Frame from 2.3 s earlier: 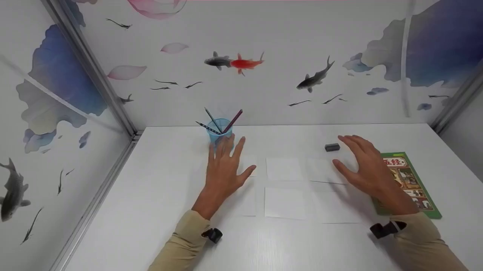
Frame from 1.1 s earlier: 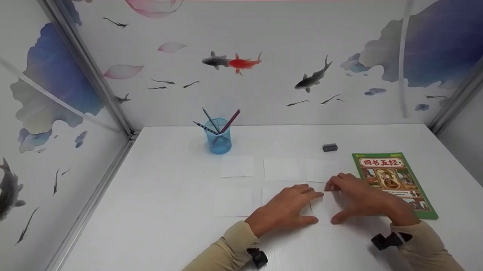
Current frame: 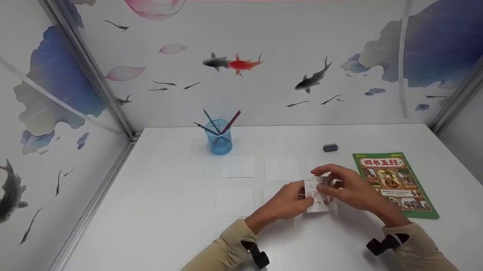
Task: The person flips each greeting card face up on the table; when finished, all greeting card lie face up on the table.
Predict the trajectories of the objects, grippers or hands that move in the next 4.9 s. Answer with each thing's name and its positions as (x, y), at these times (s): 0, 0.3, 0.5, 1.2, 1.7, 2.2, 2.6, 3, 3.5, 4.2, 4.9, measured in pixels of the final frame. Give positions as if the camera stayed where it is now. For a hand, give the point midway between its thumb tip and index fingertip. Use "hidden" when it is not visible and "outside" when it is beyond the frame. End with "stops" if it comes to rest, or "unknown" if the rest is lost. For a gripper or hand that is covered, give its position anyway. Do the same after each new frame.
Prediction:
pink carnation greeting card: (321, 194) (318, 188) (316, 192) (325, 203) stops
red calligraphy card (桃李满天下): (279, 197) (279, 197) (279, 197) (279, 197) (279, 197) (279, 197) (279, 197) (279, 197) (282, 201) (280, 189) (283, 179)
left hand: (320, 192) (311, 181) (310, 180) (318, 200) (324, 216) (300, 201) (279, 203) (278, 204) (280, 202) (279, 181) (274, 177)
right hand: (317, 180) (323, 176) (321, 175) (325, 193) (330, 195) (330, 195) (308, 193) (293, 203) (292, 193) (286, 177) (294, 169)

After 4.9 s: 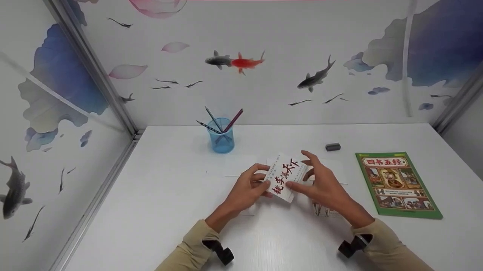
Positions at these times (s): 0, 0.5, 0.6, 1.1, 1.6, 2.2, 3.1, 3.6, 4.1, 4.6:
red calligraphy card (桃李满天下): (285, 178) (284, 199) stops
plum blossom greeting card: (236, 201) (236, 201) (236, 201) (236, 201) (236, 201) (236, 201) (244, 173) (244, 184) (241, 182) (240, 197)
left hand: (276, 176) (280, 187) (281, 191) (273, 194) (247, 191) (237, 203) (246, 173) (241, 169) (237, 172) (241, 186)
right hand: (296, 168) (288, 193) (290, 195) (293, 197) (271, 191) (249, 202) (249, 167) (252, 172) (254, 171) (249, 199)

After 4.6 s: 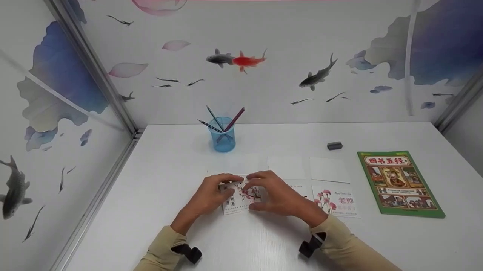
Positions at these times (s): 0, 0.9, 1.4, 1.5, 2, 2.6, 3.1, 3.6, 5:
left hand: (242, 185) (247, 188) (287, 183) (296, 181) (319, 177) (322, 181) (322, 182) (320, 185) (325, 173)
right hand: (251, 198) (266, 184) (322, 171) (328, 169) (335, 176) (337, 171) (339, 170) (336, 174) (343, 147)

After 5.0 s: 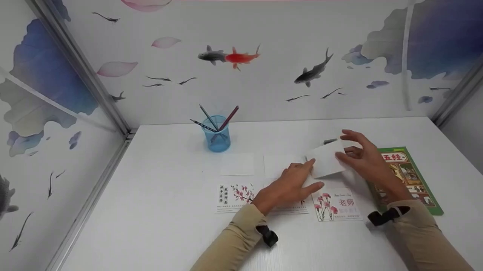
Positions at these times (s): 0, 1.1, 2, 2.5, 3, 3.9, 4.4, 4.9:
red calligraphy card (老师您辛苦了): (327, 160) (317, 157) (324, 161) stops
left hand: (322, 172) (310, 154) (320, 170) (324, 184) (312, 176) (272, 170) (275, 171) (278, 160)
right hand: (340, 144) (327, 151) (335, 158) (333, 167) (331, 167) (297, 164) (296, 163) (283, 156)

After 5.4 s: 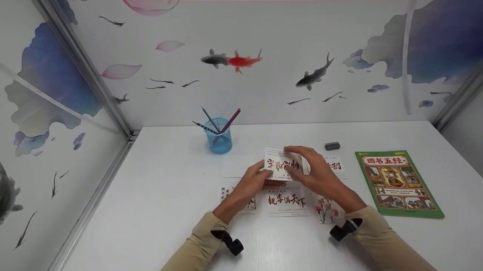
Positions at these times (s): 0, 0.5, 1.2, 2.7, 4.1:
left hand: (278, 165) (284, 169) (269, 165) (251, 168) (235, 171)
right hand: (289, 160) (293, 153) (292, 171) (280, 165) (249, 162)

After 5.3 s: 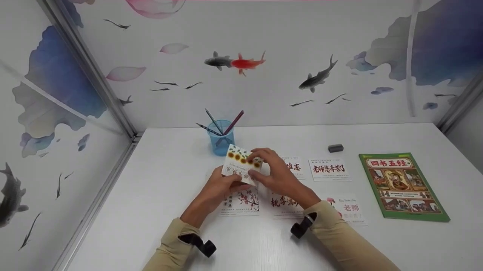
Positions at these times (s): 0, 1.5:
left hand: (247, 170) (236, 173)

